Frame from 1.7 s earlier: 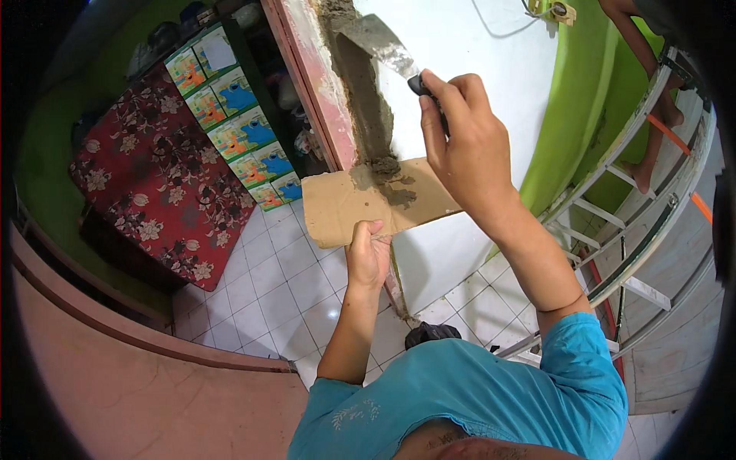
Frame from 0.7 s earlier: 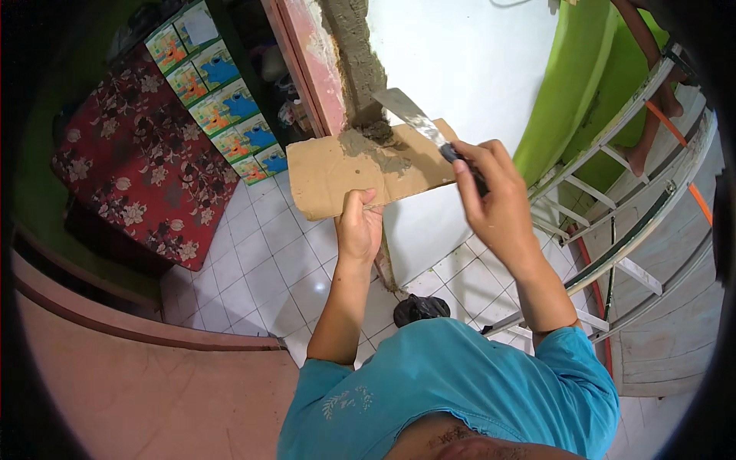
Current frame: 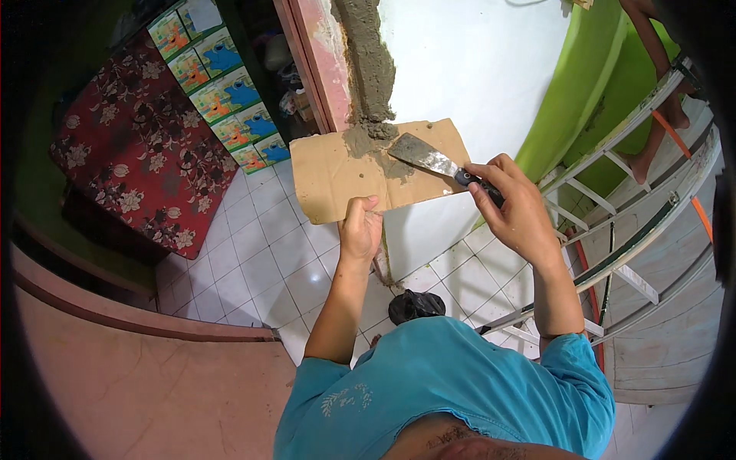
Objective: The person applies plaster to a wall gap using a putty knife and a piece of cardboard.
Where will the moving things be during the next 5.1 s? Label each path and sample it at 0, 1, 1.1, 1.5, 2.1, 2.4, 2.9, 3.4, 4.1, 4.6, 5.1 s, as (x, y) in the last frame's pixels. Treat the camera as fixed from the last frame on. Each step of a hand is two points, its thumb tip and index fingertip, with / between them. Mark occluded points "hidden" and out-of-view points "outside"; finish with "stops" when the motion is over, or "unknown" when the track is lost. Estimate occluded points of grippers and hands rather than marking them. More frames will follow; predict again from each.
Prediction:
putty knife with black handle: (442, 164) (435, 153) (435, 153) (433, 158) (435, 167) (431, 177) (427, 180) (432, 146) outside outside outside
brown cardboard piece: (377, 170) (378, 173) (378, 174) (377, 174) (377, 176) (373, 180) (383, 186) (390, 176) (387, 166) stops
left hand: (368, 197)/(365, 173) (368, 200)/(362, 168) (368, 199)/(361, 168) (369, 200)/(362, 168) (373, 199)/(368, 179) (375, 202)/(373, 190) (385, 210)/(390, 205) (380, 204)/(374, 176) (378, 190)/(372, 162) stops
right hand: (475, 186)/(473, 172) (472, 166)/(467, 156) (472, 168)/(467, 157) (469, 172)/(463, 161) (471, 186)/(466, 173) (467, 199)/(463, 184) (460, 199)/(456, 186) (474, 171)/(465, 157) outside/(489, 1) outside outside

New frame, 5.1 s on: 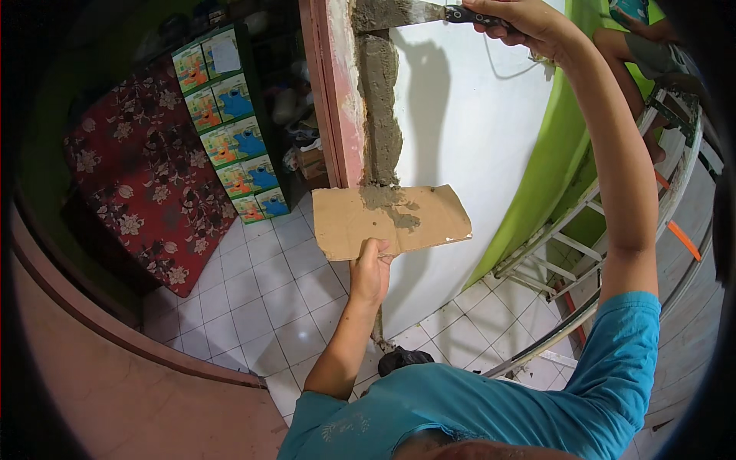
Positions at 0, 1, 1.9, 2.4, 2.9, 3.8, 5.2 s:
right hand: (470, 1)/(471, 17) (474, 6)/(473, 22) (481, 5)/(482, 22) outside/(471, 19) outside/(470, 18) (471, 12)/(470, 29) (471, 5)/(476, 31)

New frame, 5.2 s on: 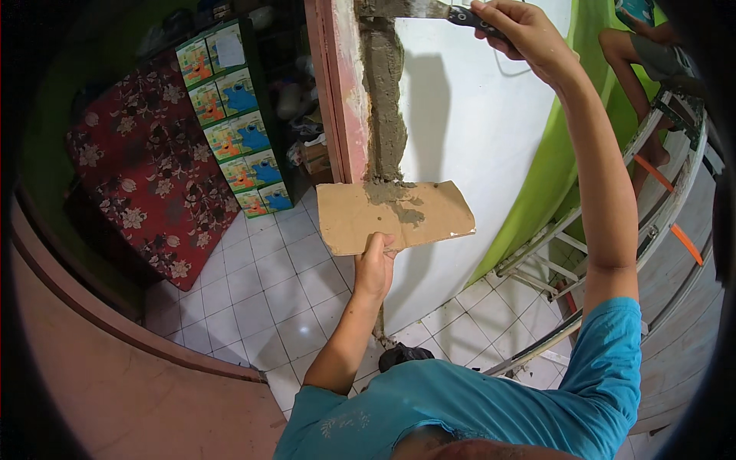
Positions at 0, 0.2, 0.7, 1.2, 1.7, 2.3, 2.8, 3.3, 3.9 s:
putty knife with black handle: (429, 8) (445, 7) (429, 1) outside (419, 19) (435, 15) (433, 13) (455, 16) (427, 39)
right hand: (479, 2)/(484, 28) (486, 6)/(488, 28) outside/(486, 24) outside/(477, 18) (464, 13)/(469, 38) (472, 12)/(477, 39) (474, 13)/(476, 40) (491, 27)/(486, 48) (460, 64)/(452, 57)

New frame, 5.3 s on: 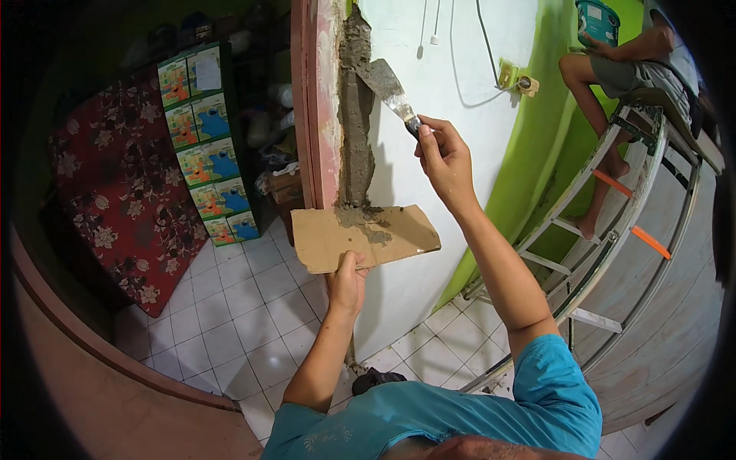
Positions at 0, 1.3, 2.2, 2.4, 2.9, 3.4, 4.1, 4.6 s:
putty knife with black handle: (399, 103) (392, 145) (427, 215) (419, 214) (396, 217) (394, 222) (391, 220) (400, 219)
brown cardboard piece: (363, 237) (350, 235) (361, 239) (361, 241) (349, 243) (349, 238) (352, 239) (361, 238)
left hand: (357, 253)/(353, 235) (341, 247)/(345, 231) (356, 255)/(354, 237) (355, 258)/(351, 240) (342, 258)/(348, 245) (340, 254)/(346, 242) (346, 253)/(352, 241) (359, 254)/(353, 237)
right hand: (421, 129)/(416, 123) (411, 178)/(416, 158) (454, 226)/(451, 217) (446, 224)/(440, 216) (426, 232)/(418, 218) (419, 234)/(415, 220) (417, 234)/(414, 219) (426, 233)/(424, 219)

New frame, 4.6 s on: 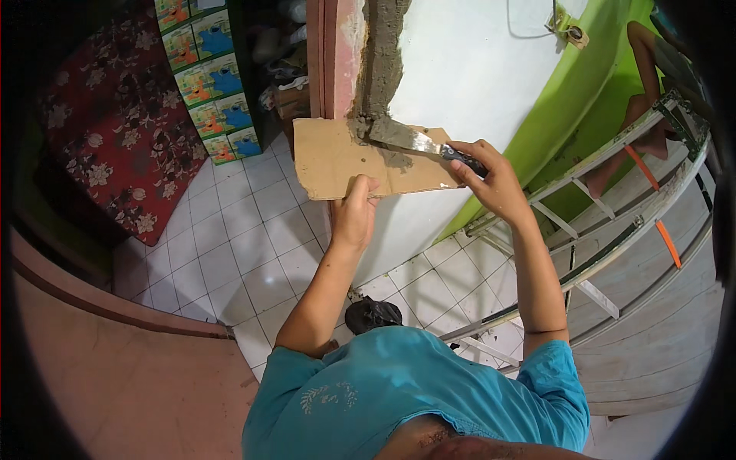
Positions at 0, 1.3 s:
putty knife with black handle: (424, 144) (432, 165)
brown cardboard piece: (375, 160) (372, 192)
left hand: (371, 178)/(366, 158) (357, 216)/(358, 202)
right hand: (454, 164)/(452, 147) (464, 182)/(461, 167)

